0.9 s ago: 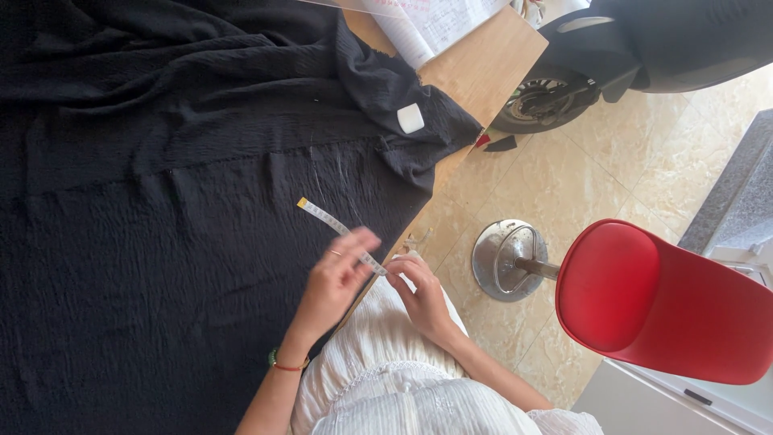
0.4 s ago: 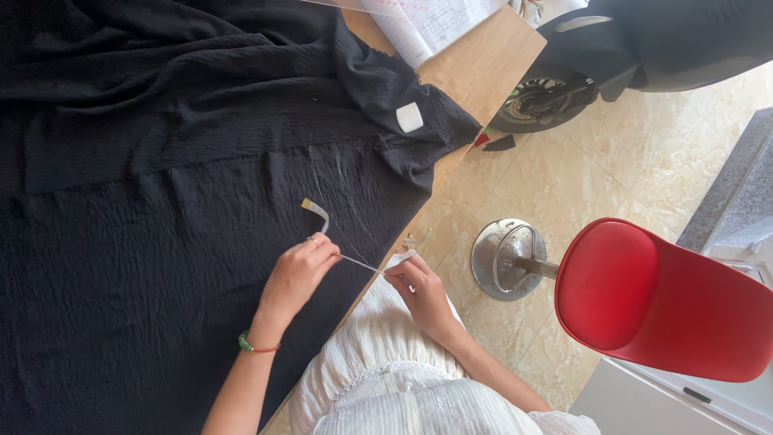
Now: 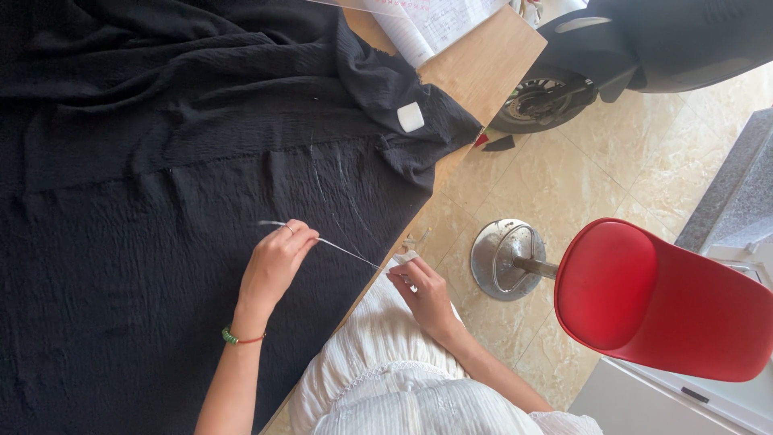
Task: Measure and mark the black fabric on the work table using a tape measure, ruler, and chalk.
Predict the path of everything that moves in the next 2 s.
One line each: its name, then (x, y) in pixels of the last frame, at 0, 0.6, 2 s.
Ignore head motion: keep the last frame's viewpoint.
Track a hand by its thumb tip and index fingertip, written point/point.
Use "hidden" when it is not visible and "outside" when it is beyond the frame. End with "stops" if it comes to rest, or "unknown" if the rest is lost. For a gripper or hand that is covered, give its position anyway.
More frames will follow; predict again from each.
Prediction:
left hand: (316, 241)/(318, 240) (316, 236)/(320, 232) (333, 222)/(326, 212)

